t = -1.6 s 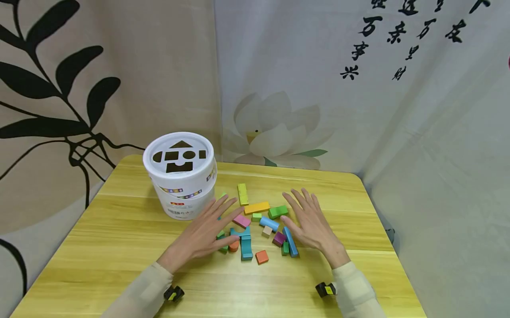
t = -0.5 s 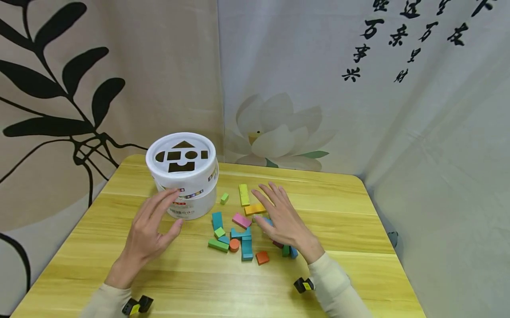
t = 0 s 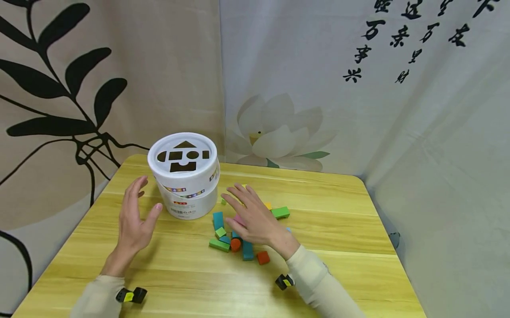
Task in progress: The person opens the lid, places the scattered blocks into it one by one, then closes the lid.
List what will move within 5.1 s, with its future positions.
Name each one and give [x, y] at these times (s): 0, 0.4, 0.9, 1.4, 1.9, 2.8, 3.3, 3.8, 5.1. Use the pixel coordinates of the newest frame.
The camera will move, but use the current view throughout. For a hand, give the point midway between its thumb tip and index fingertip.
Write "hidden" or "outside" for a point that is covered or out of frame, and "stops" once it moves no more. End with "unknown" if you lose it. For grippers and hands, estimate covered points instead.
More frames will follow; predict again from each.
white toy bucket: [187, 185] [187, 185] [186, 185] [186, 185] [187, 185] [188, 186] [188, 185] [188, 185] [205, 179]
white shape-sorter lid: [182, 155] [182, 155] [182, 155] [182, 155] [182, 155] [182, 155] [182, 155] [182, 155] [207, 149]
left hand: [151, 191] [160, 191] [169, 190] [171, 187] [171, 187] [175, 185] [174, 185] [175, 186] [188, 180]
right hand: [221, 207] [204, 209] [195, 209] [193, 207] [193, 197] [178, 169] [177, 175] [172, 163] [189, 148]

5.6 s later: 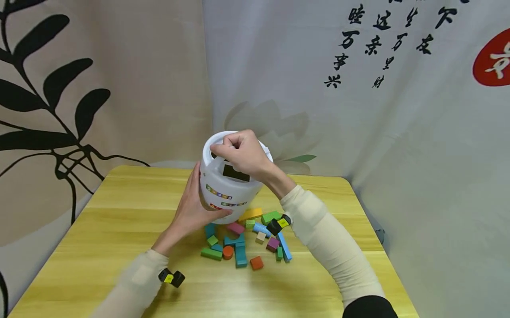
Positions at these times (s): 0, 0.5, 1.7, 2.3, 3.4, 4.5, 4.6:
white toy bucket: [231, 187] [281, 190] [325, 210] stops
white shape-sorter lid: [237, 157] [288, 161] [334, 185] stops
left hand: [213, 185] [262, 186] [308, 203] [306, 205] stops
right hand: [222, 153] [276, 154] [320, 178] [315, 182] [345, 213] [328, 236] [327, 236]

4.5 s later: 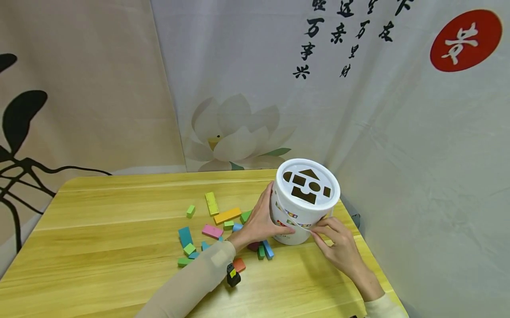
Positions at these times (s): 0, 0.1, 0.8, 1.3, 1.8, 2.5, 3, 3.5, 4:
white shape-sorter lid: [308, 184] [308, 184] [308, 184] [308, 184] [308, 183] [306, 168] [252, 156] [174, 165] [125, 198]
left hand: [282, 204] [281, 204] [297, 199] [306, 209] [308, 210] [303, 189] [252, 179] [179, 189] [135, 218]

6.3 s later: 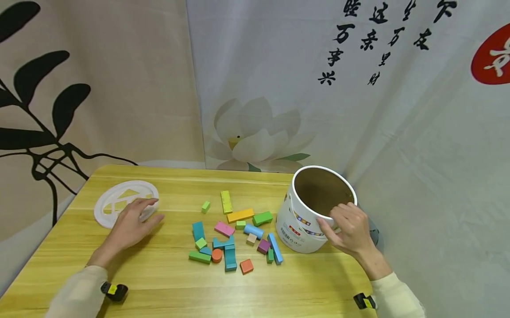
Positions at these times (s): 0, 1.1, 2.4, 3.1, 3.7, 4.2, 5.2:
small light green block: [206, 207] [206, 205] [223, 183] [285, 168] [309, 178] hidden hidden
left hand: [158, 208] [208, 205] [226, 183] [288, 170] [313, 180] [319, 177] [261, 183]

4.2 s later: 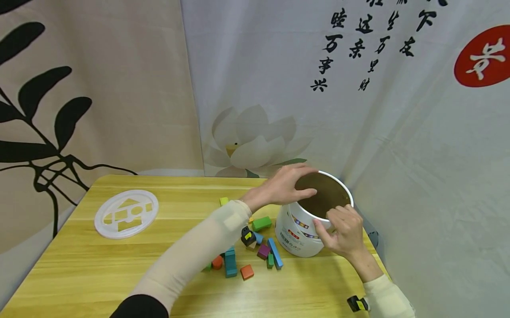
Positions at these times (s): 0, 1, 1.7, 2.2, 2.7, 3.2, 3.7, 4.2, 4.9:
teal rectangular block: [198, 238] [198, 238] [198, 238] [198, 238] [195, 239] [192, 240] [198, 224] [230, 200] [281, 174]
left hand: [313, 181] [257, 188] [206, 222] [196, 234] [196, 240] [192, 242] [197, 227] [228, 203] [278, 177]

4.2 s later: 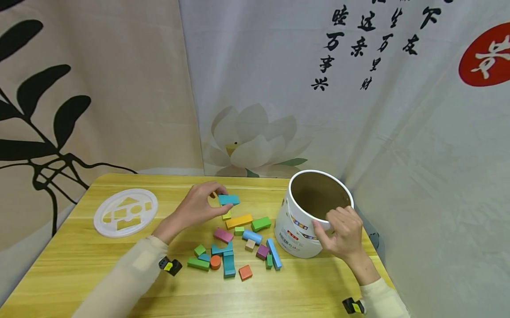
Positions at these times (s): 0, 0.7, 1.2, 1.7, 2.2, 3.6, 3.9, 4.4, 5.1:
teal rectangular block: [229, 200] [280, 174] [309, 177] hidden hidden hidden hidden hidden hidden
pink rectangular block: [223, 235] [223, 235] [223, 235] [223, 235] [223, 235] [223, 235] [223, 234] [222, 234] [217, 222]
left hand: [227, 202] [277, 177] [306, 179] [312, 180] [290, 180] [222, 230] [221, 235] [219, 235] [213, 225]

